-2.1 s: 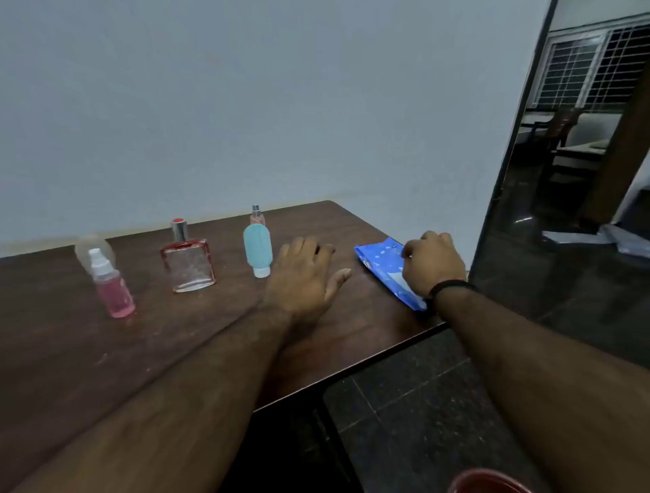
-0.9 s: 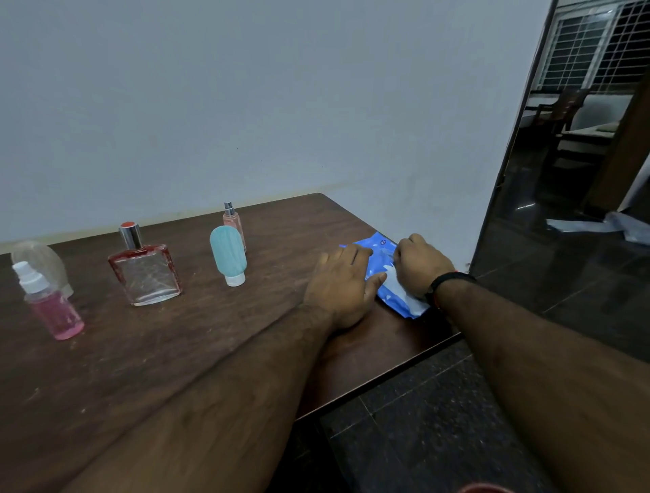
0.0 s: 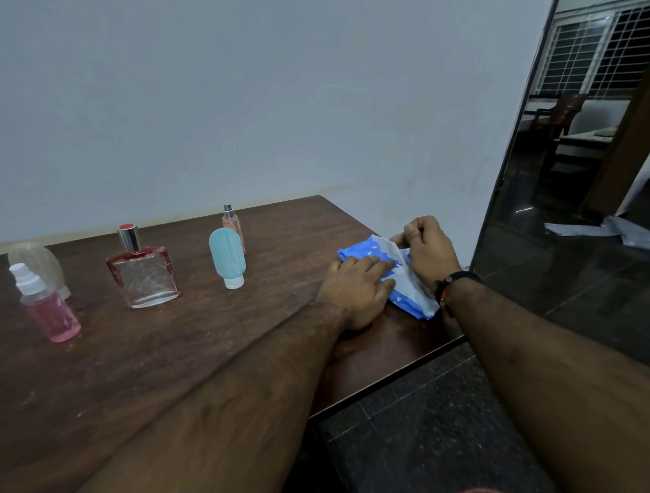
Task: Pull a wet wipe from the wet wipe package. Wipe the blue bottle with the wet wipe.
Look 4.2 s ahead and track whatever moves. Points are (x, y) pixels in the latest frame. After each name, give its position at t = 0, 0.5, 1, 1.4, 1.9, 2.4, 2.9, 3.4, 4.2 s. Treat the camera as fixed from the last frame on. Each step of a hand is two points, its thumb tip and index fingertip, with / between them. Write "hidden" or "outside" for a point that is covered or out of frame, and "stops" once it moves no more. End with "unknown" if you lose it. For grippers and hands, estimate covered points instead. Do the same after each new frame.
white wet wipe: (394, 247) (396, 233) (360, 242) (276, 269) (247, 290) (244, 301) (270, 281) (268, 284) (127, 284)
light blue squeeze bottle with white cap: (227, 257) (227, 257) (227, 257) (227, 257) (227, 257) (227, 257) (227, 257) (228, 255) (78, 331)
left hand: (389, 278)/(392, 259) (391, 282)/(391, 264) (341, 236)/(356, 244) (266, 268)/(256, 244) (244, 306)/(238, 278) (241, 310)/(234, 286) (244, 281)/(203, 257) (245, 281)/(216, 262) (97, 373)/(90, 359)
right hand: (411, 225)/(408, 232) (401, 225)/(404, 233) (360, 229)/(367, 232) (277, 259)/(292, 246) (252, 301)/(250, 270) (254, 296)/(255, 288) (278, 268)/(280, 269) (275, 270)/(275, 271) (149, 284)/(137, 274)

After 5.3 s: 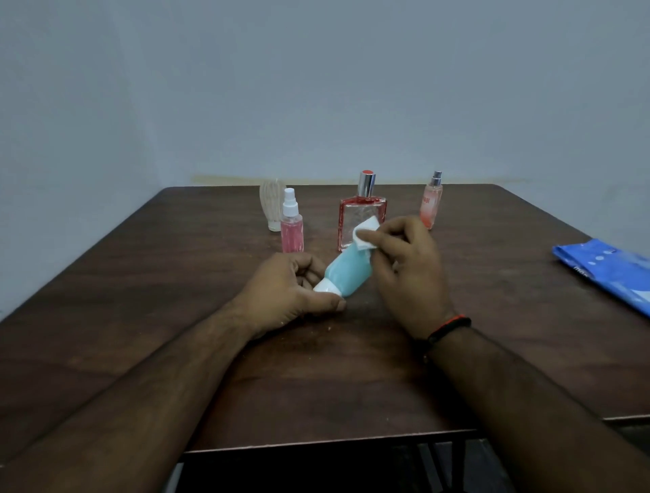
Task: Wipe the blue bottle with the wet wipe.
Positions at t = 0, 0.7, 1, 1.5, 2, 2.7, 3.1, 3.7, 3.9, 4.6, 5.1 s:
white wet wipe: (366, 233) (366, 233) (324, 267) (335, 265) (363, 236) (371, 228) (326, 257) (354, 230) (326, 261) (349, 247) (370, 230)
light blue squeeze bottle with white cap: (345, 273) (347, 273) (353, 247) (342, 241) (341, 249) (350, 254) (354, 236) (346, 258) (356, 241) (349, 237) (353, 247)
left hand: (344, 308)/(332, 283) (342, 307)/(329, 282) (327, 296)/(330, 273) (326, 286)/(312, 256) (336, 288)/(319, 258) (338, 295)/(317, 278) (332, 286)/(308, 278) (335, 289)/(307, 278) (333, 286)/(309, 275) (330, 262)/(315, 245) (325, 259)/(324, 256)
right hand: (380, 247)/(364, 229) (383, 246)/(364, 229) (344, 282)/(321, 272) (344, 276)/(333, 262) (373, 254)/(362, 236) (387, 244)/(374, 221) (341, 276)/(327, 258) (368, 258)/(349, 235) (349, 276)/(322, 264) (366, 260)/(348, 238) (380, 245)/(372, 219)

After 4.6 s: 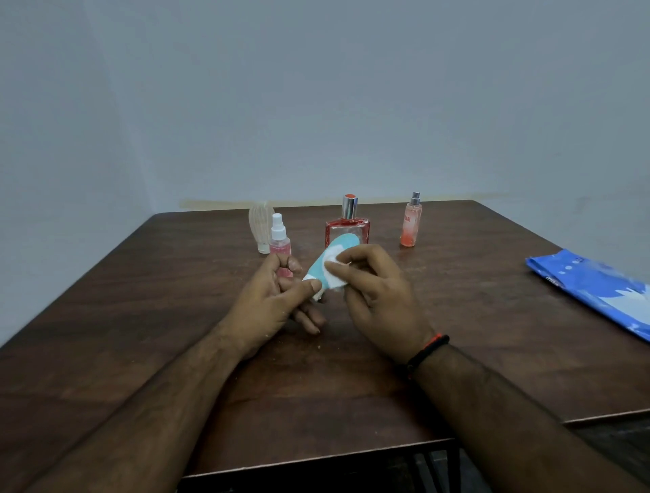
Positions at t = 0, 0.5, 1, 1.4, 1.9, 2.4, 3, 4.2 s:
white wet wipe: (334, 267) (353, 251) (322, 276) (340, 252) (311, 277) (356, 251) (317, 282) (323, 274)
left hand: (317, 282)/(302, 266) (312, 280)/(311, 277) (311, 282)/(314, 274) (309, 285)/(320, 269) (304, 279)/(321, 280) (303, 284)/(328, 284) (297, 262)/(322, 274) (318, 272)/(309, 275)
right hand: (351, 279)/(333, 259) (363, 264)/(355, 241) (336, 280)/(327, 268) (350, 268)/(340, 254) (327, 288)/(313, 273) (368, 256)/(362, 238) (328, 289)/(322, 275) (330, 286)/(325, 276)

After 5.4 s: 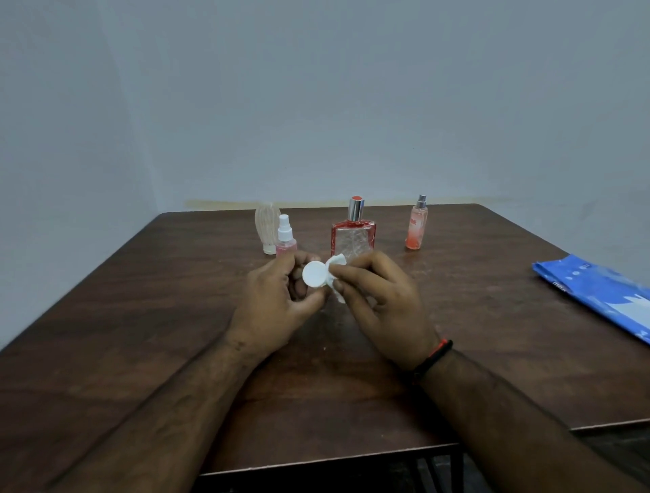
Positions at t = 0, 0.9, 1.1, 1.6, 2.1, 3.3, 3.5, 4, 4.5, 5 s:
white wet wipe: (336, 274) (342, 277) (333, 278) (339, 272) (328, 264) (326, 269) (333, 271) (359, 269) (370, 237) (366, 233)
light blue squeeze bottle with white cap: (318, 275) (321, 281) (322, 284) (326, 276) (319, 280) (316, 274) (310, 263) (321, 256) (345, 266) (340, 263)
left hand: (328, 288)/(320, 262) (330, 292)/(325, 257) (332, 295)/(318, 249) (331, 289)/(314, 246) (332, 289)/(321, 240) (308, 263)/(301, 224) (296, 256)/(292, 229) (289, 254)/(294, 239) (332, 296)/(328, 278) (323, 289)/(323, 278)
right hand: (341, 280)/(335, 262) (340, 284)/(340, 263) (339, 285)/(332, 262) (346, 280)/(338, 261) (341, 282)/(328, 261) (343, 283)/(329, 256) (341, 283)/(333, 257) (363, 258)/(361, 240) (383, 252)/(380, 228) (380, 256)/(376, 225)

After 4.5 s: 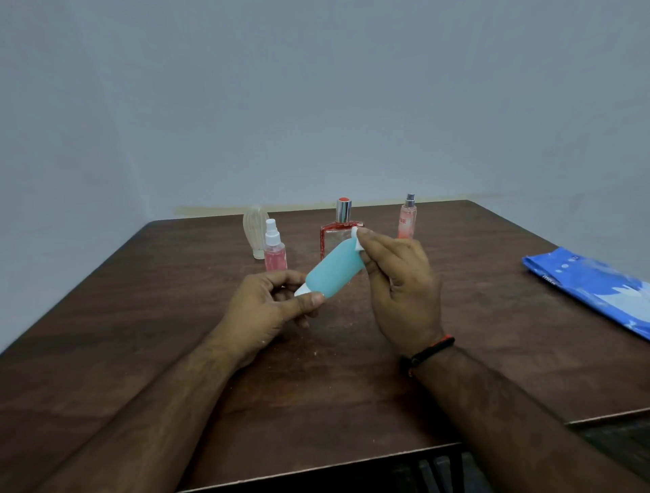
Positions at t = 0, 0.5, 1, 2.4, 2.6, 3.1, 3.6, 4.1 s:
white wet wipe: (356, 239) (352, 235) (349, 233) (315, 283) (314, 283) (332, 278) (325, 279) (318, 274)
light blue squeeze bottle with white cap: (332, 269) (327, 266) (329, 264) (296, 248) (293, 249) (294, 254) (284, 261) (280, 265)
left hand: (320, 300)/(316, 282) (310, 293)/(312, 282) (314, 284)/(325, 286) (305, 273)/(316, 269) (303, 273)/(312, 267) (300, 270)/(306, 267) (304, 280)/(294, 251) (294, 266)/(292, 266)
right hand: (370, 254)/(366, 229) (367, 257)/(362, 226) (371, 266)/(359, 228) (337, 293)/(325, 284) (334, 292)/(321, 283) (319, 301)/(326, 266) (326, 292)/(325, 265) (322, 293)/(321, 264)

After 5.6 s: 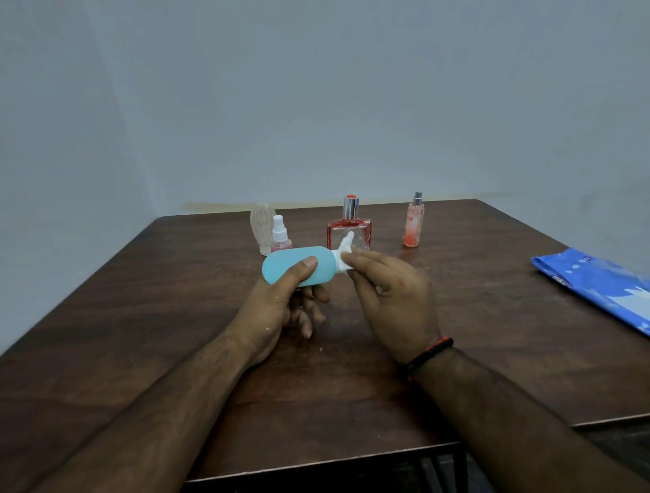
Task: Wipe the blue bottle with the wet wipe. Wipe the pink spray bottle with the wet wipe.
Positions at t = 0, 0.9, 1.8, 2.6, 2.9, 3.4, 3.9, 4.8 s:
white wet wipe: (346, 251) (330, 265) (483, 261) (480, 254) (460, 248) (346, 269) (299, 246) (280, 231)
light blue squeeze bottle with white cap: (302, 265) (312, 272) (441, 249) stops
left hand: (312, 261)/(319, 262) (320, 272)/(308, 247) (447, 248)/(430, 227) (442, 233)/(427, 229) (420, 246)/(406, 238) (266, 238)/(251, 231) (297, 234)/(281, 211) (276, 241)/(272, 225)
right hand: (355, 269)/(349, 250) (346, 279)/(335, 260) (493, 260)/(482, 249) (491, 256)/(480, 243) (478, 257)/(469, 245) (360, 280)/(348, 266) (312, 256)/(301, 232) (287, 236)/(292, 208)

